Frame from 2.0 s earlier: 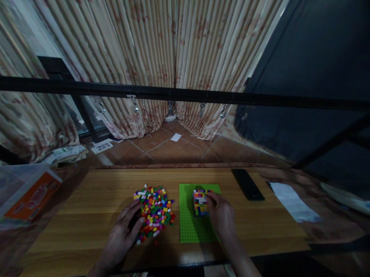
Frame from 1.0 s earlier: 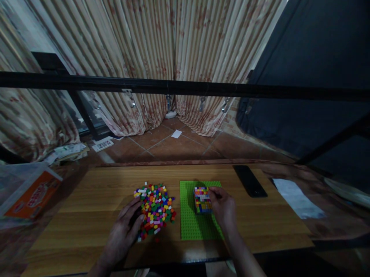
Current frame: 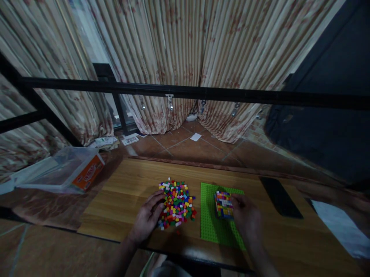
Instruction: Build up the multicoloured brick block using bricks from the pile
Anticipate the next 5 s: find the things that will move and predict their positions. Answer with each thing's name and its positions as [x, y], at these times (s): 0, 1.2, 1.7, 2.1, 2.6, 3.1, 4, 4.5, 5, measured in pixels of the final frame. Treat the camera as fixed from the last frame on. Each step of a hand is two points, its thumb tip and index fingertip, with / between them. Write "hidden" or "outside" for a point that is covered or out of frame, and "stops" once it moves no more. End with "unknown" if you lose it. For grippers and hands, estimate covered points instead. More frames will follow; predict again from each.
small red brick: hidden hidden [197, 200] [237, 202] [232, 195] [235, 195] [235, 194] hidden hidden
left hand: [163, 204]/[166, 197] [186, 189]/[190, 186] [184, 186]/[187, 184] [181, 184]/[183, 181] stops
right hand: [234, 197]/[232, 197] [194, 199]/[187, 199] [200, 202]/[194, 203] [242, 205]/[235, 203] [237, 198]/[231, 196] [237, 197]/[234, 196] [237, 197]/[234, 193] [213, 208]/[206, 206] [198, 213]/[193, 211]

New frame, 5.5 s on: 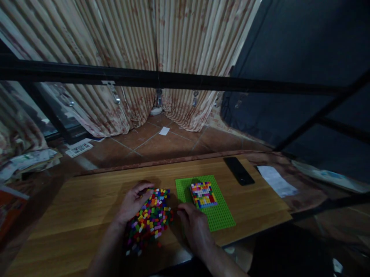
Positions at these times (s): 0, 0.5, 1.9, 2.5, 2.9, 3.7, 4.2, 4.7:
small dark red brick: [177, 209] [213, 188] [211, 183] hidden hidden hidden hidden hidden
small red brick: hidden hidden hidden hidden [172, 222] [216, 190] [211, 187] [212, 186]
right hand: [181, 212]/[175, 211] [217, 191]/[210, 186] [211, 184]/[210, 181] [203, 197]/[200, 195] [176, 225]/[173, 225] [218, 193]/[214, 191] [212, 186]/[211, 185] [214, 185]/[213, 182]

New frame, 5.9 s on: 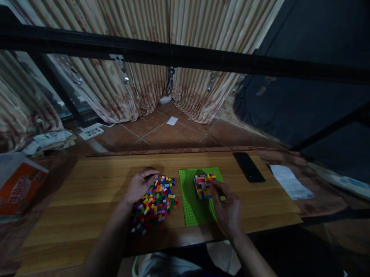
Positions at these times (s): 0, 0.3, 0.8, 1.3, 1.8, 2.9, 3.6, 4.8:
right hand: [212, 187]/[209, 184] [182, 207]/[174, 208] [178, 207]/[174, 212] [203, 186]/[198, 185] [201, 184]/[194, 183] [199, 186]/[195, 186] [200, 186]/[195, 187] [181, 201]/[174, 204]

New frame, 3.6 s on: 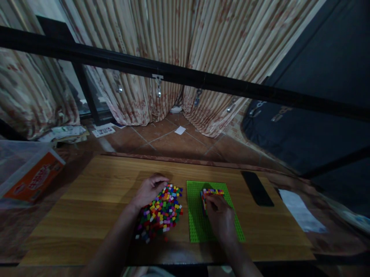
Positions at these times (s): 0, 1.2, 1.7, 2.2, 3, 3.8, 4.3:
small orange-red brick: hidden hidden [190, 201] [210, 194] [211, 193] [208, 194] [207, 194]
right hand: [209, 199]/[204, 199] [187, 212]/[180, 214] [195, 207]/[187, 204] [213, 198]/[207, 196] [214, 196]/[209, 190] [213, 195]/[211, 189] [193, 209]/[187, 205]

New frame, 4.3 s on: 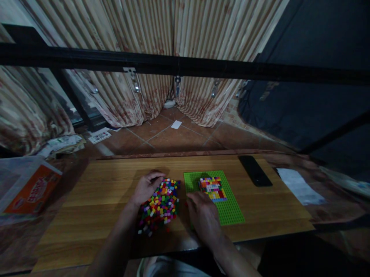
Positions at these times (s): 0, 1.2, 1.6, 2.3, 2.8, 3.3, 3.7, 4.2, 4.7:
small purple brick: hidden hidden hidden hidden hidden hidden hidden [176, 193] [184, 190]
right hand: [191, 200]/[185, 197] [212, 190]/[208, 188] [211, 186]/[205, 185] [212, 186]/[206, 183] [212, 186]/[207, 181] [206, 190]/[200, 186] [177, 199]/[167, 195] [180, 196]/[174, 198] [190, 194]/[182, 195]

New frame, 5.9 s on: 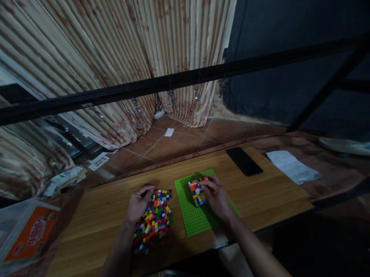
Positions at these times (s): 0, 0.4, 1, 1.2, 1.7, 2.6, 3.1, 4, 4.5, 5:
left hand: [154, 190]/[156, 189] [153, 190]/[156, 189] [154, 190]/[156, 188] [154, 190]/[156, 188] [153, 190]/[156, 189] [153, 189]/[156, 188] [130, 183]/[136, 181] [134, 218]/[135, 216] [198, 191]/[203, 188] [205, 187]/[208, 188]
right hand: [203, 185]/[198, 185] [203, 186]/[198, 186] [201, 186]/[197, 184] [201, 186]/[198, 183] [197, 180]/[198, 174] [198, 184]/[197, 178] [179, 227]/[173, 226] [252, 208]/[248, 202] [224, 174]/[220, 167] [226, 172]/[224, 169]

